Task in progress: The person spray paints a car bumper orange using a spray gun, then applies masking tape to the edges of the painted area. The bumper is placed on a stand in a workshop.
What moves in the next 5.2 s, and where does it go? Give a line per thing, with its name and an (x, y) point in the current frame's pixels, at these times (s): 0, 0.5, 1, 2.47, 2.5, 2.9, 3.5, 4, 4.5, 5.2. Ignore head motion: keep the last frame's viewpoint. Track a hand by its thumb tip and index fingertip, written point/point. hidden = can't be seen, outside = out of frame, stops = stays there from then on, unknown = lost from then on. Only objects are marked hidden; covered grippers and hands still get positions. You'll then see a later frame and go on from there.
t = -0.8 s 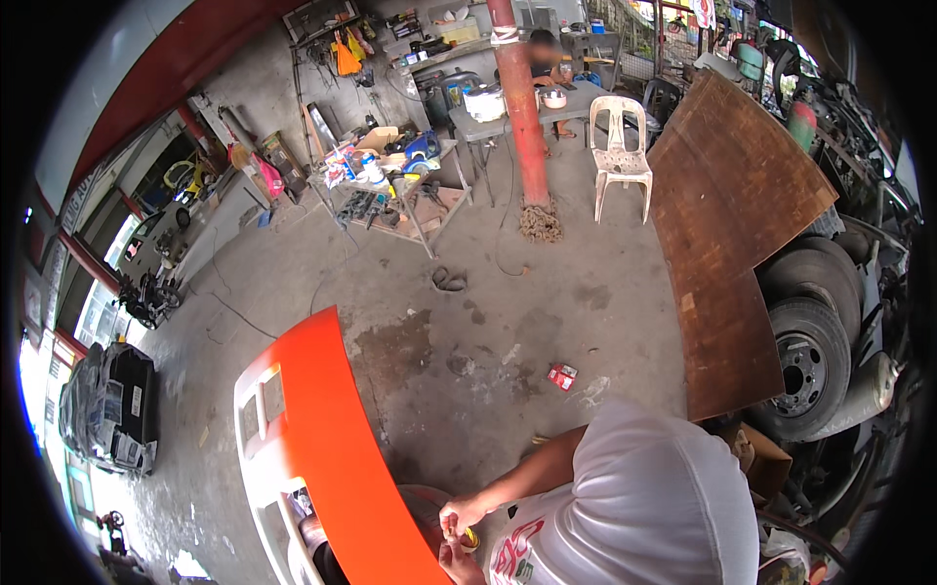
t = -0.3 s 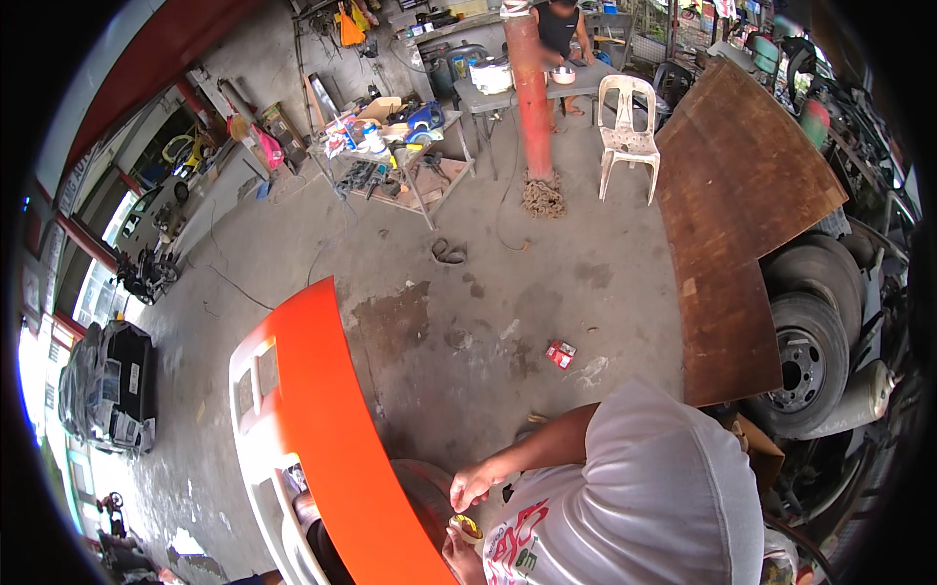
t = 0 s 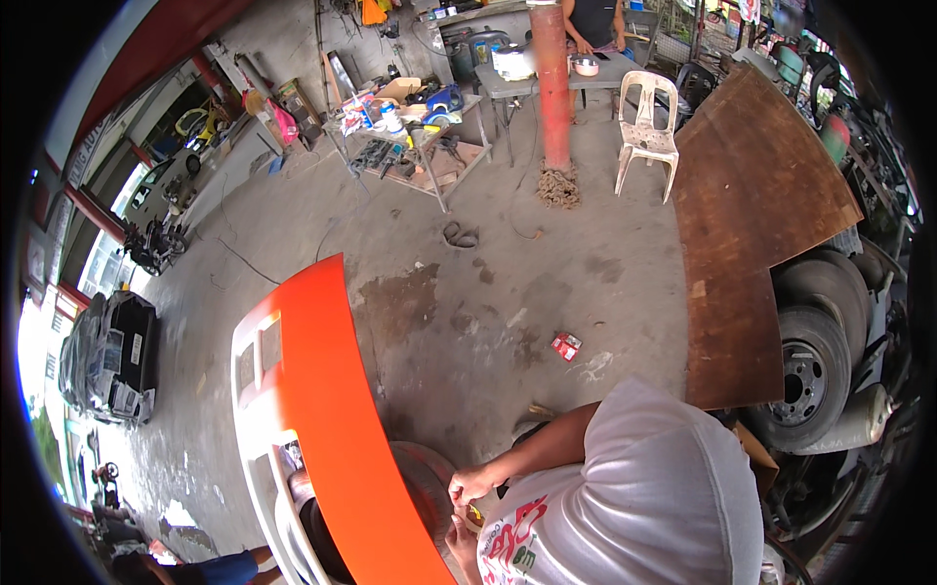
small pale piece of tape: hidden (467, 458) hidden (477, 441) (479, 440) hidden hidden hidden hidden (479, 437)
left hand: (452, 517)/(471, 513) (516, 575)/(523, 577) (531, 560)/(534, 562) (559, 551)/(559, 550) (560, 550)/(560, 550) (561, 549)/(562, 549) (560, 552)/(560, 552) (557, 552)/(559, 553) (554, 554)/(554, 555) (546, 559)/(548, 559)
right hand: (456, 508)/(457, 507) (470, 447)/(471, 450) (548, 418)/(551, 409) (477, 442)/(477, 443) (478, 444)/(479, 443) (493, 422)/(494, 416) (482, 430)/(485, 428) (485, 429)/(489, 427) (490, 428)/(491, 427) (472, 442)/(482, 436)

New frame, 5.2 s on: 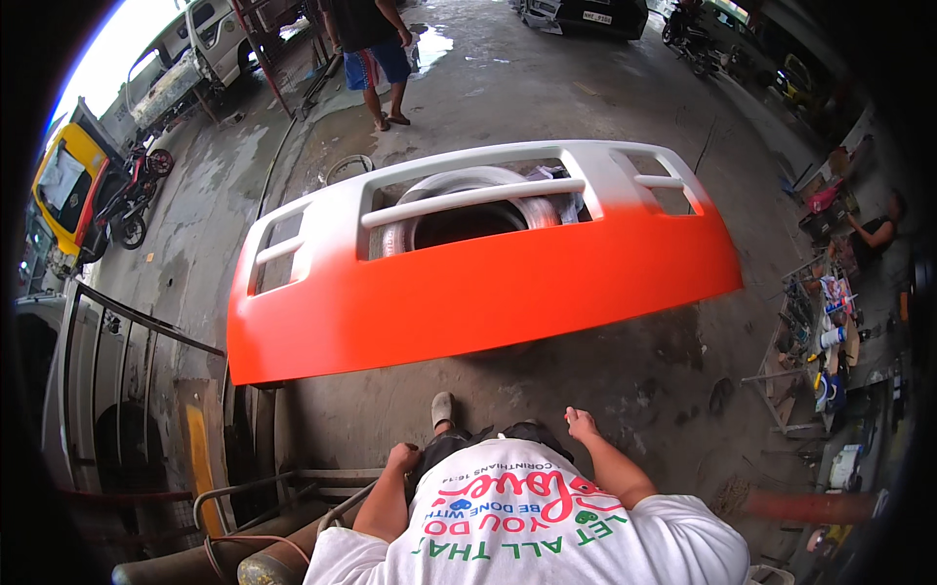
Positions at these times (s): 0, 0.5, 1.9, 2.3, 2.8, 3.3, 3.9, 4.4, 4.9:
yellow masking tape roll: hidden hidden hidden hidden hidden hidden hidden (402, 435) (510, 425)
left hand: (419, 452)/(416, 450) (421, 448)/(417, 445) (416, 448)/(413, 446) (417, 444)/(412, 441) (421, 442)/(416, 438) (422, 441)/(417, 437) (427, 436)/(421, 431) (423, 437)/(418, 427) (510, 420)/(509, 413)
right hand: (568, 408)/(568, 416) (576, 426)/(571, 424) (566, 432)/(563, 431) (567, 441)/(565, 435) (560, 438)/(562, 433) (555, 440)/(562, 435) (562, 448)/(565, 441) (573, 451)/(570, 449) (608, 488)/(605, 488)

